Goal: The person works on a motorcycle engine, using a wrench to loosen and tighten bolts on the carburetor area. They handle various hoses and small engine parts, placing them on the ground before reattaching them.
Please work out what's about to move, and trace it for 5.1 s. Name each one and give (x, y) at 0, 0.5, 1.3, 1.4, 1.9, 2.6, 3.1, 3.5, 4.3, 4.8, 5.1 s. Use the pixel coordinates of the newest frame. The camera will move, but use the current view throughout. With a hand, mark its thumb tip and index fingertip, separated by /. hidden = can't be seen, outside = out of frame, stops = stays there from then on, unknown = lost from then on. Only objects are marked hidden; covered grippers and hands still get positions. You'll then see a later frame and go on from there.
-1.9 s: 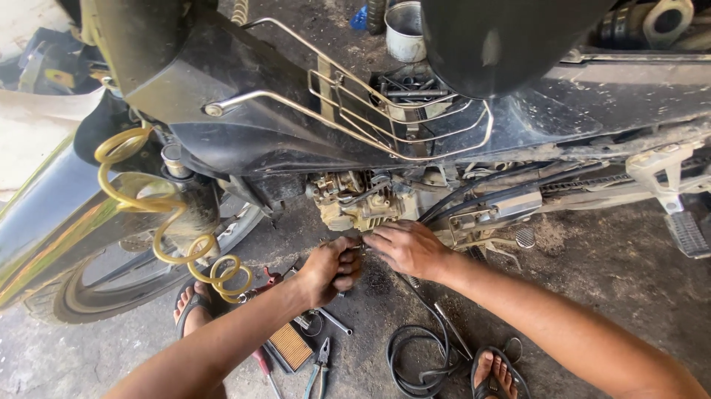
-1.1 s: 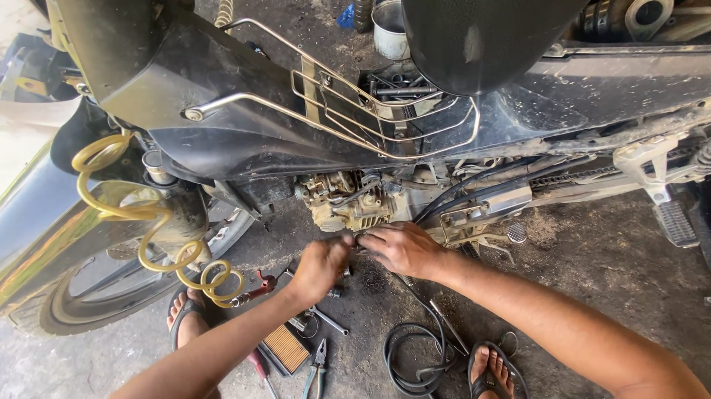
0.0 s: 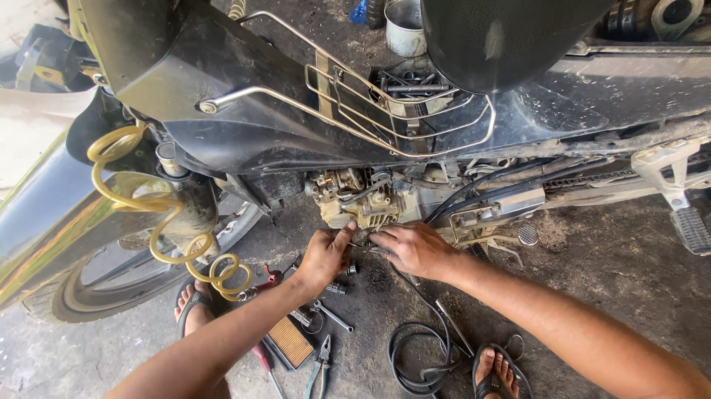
short black fuel hose: (458, 194) (482, 194) (482, 203) (481, 204) (478, 205) (480, 184) (481, 184) (476, 185) stops
long black hose: (489, 193) (508, 211) stops
left hand: (353, 225)/(345, 251) (355, 223)/(360, 223) (389, 200)/(378, 180) (390, 197)/(381, 181) (388, 183)/(388, 188) (366, 185)/(372, 195) (359, 193)/(360, 203) (360, 194)/(361, 199) (365, 203)/(362, 202) (362, 230)/(351, 215) (327, 214)/(311, 206)
right hand: (384, 257)/(372, 235) (401, 206)/(403, 199) (402, 195)/(402, 187) (403, 197)/(402, 186) (406, 203)/(402, 180) (417, 193)/(420, 178) (416, 190)/(414, 175) (396, 198)/(383, 181) (379, 208)/(375, 191) stops

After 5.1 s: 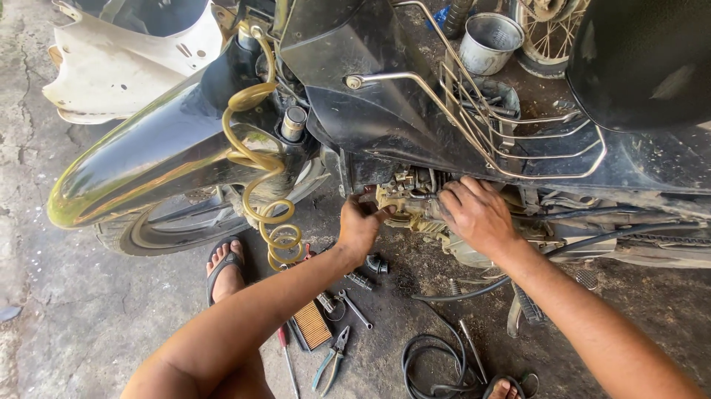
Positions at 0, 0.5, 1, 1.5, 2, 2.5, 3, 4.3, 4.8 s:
short black fuel hose: (552, 216) (549, 215) (541, 217) (544, 216) (544, 215) (545, 216) (541, 216) (530, 215) (530, 215)
left hand: (395, 209)/(378, 197) (398, 199)/(382, 213) (404, 194)/(388, 206) (402, 192)/(386, 202) (403, 193)/(383, 204) (402, 193)/(386, 206) (403, 192)/(384, 201) (385, 230)/(379, 232) (424, 311)/(406, 314)
right hand: (443, 213)/(445, 192) (440, 209)/(442, 192) (439, 206)/(438, 193) (443, 206)/(442, 191) (460, 207)/(448, 188) (452, 208)/(442, 189) (447, 208)/(440, 191) (465, 321)/(451, 312) (471, 305)/(456, 290)

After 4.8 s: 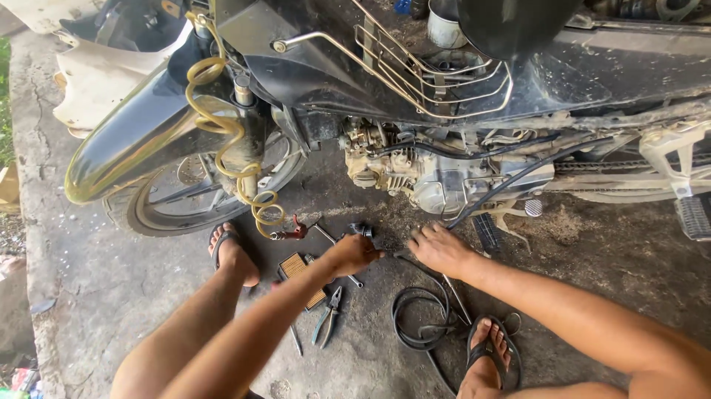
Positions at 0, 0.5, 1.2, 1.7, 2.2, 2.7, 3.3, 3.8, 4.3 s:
long black hose: (489, 196) (506, 216) (519, 227) (518, 211) (512, 206) (517, 196) stops
coiled black rubber hose: (421, 317) (418, 320) (427, 309) (426, 298) (412, 301) (404, 302) (464, 325) (356, 326) (373, 288)
left hand: (385, 255)/(374, 262) (369, 257)/(378, 263) (405, 287)/(408, 289) (443, 389)/(458, 376) (443, 379)/(431, 365) (439, 357)/(435, 346) (455, 395)/(485, 378) (397, 334)/(397, 329) (369, 330)/(385, 322)
right hand: (429, 248)/(415, 237) (431, 301)/(416, 284) (453, 314)/(454, 302) (453, 311)/(450, 291) (450, 325)/(445, 305) (526, 313)/(534, 298) (549, 302)/(542, 308) (577, 225)/(561, 201) (427, 272)/(410, 269)

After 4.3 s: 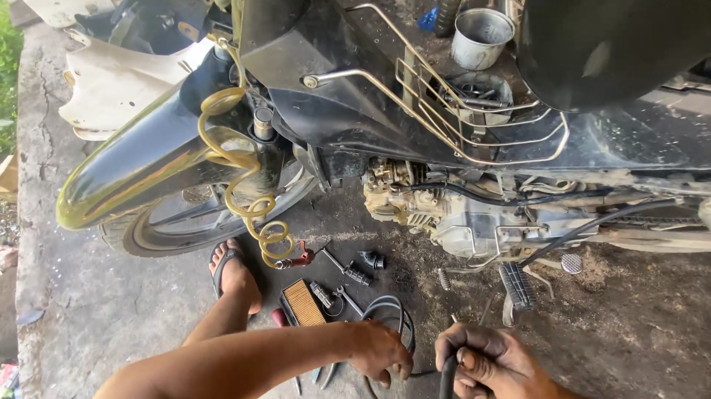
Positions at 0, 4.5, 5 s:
coiled black rubber hose: (387, 327) (395, 312) (395, 312)
left hand: (387, 390)/(404, 379) (404, 295)/(417, 281) (396, 276)/(410, 263)

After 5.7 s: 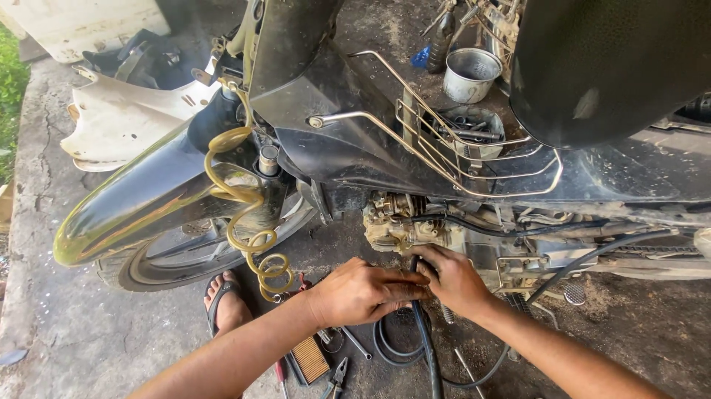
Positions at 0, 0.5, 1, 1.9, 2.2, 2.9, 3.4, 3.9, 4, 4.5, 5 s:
coiled black rubber hose: (400, 336) (409, 327) (408, 324) (420, 310) (425, 317) (430, 319) stops
left hand: (402, 311)/(428, 297) (401, 310)/(429, 297) (407, 309)/(433, 296) outside/(483, 393) (452, 398)/(478, 388) outside/(465, 388) outside/(459, 388) outside/(457, 391) outside/(455, 390) outside/(451, 388) outside/(454, 388)
right hand: (416, 275)/(411, 253) (430, 265)/(424, 248) (432, 271)/(427, 254) (437, 293)/(433, 277) (435, 296)/(432, 282) (424, 300)/(422, 285) (424, 298)/(421, 283) stops

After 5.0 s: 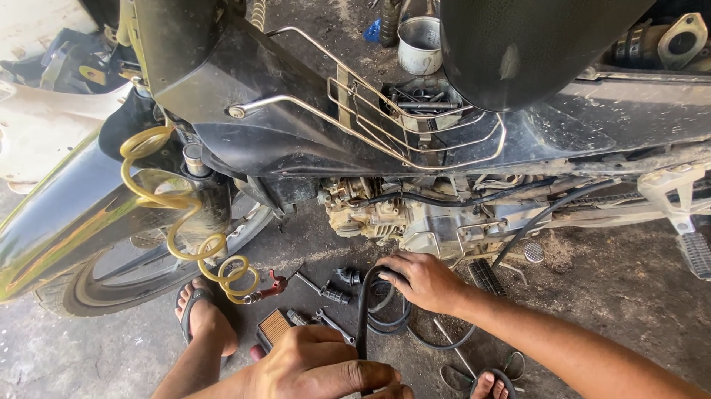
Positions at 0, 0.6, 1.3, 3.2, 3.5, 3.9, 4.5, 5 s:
coiled black rubber hose: (387, 304) (374, 313) (352, 322) (338, 338) (343, 329) (339, 341) (345, 347) (356, 349)
left hand: (380, 398)/(393, 378) outside/(383, 389) outside/(360, 392) outside outside outside outside outside
right hand: (384, 278)/(381, 264) (366, 229)/(361, 216) (342, 183)/(340, 182) (330, 185)/(332, 181) (325, 178)/(328, 170) (329, 181)/(330, 192) (328, 185)/(333, 193) (354, 267)/(343, 245)

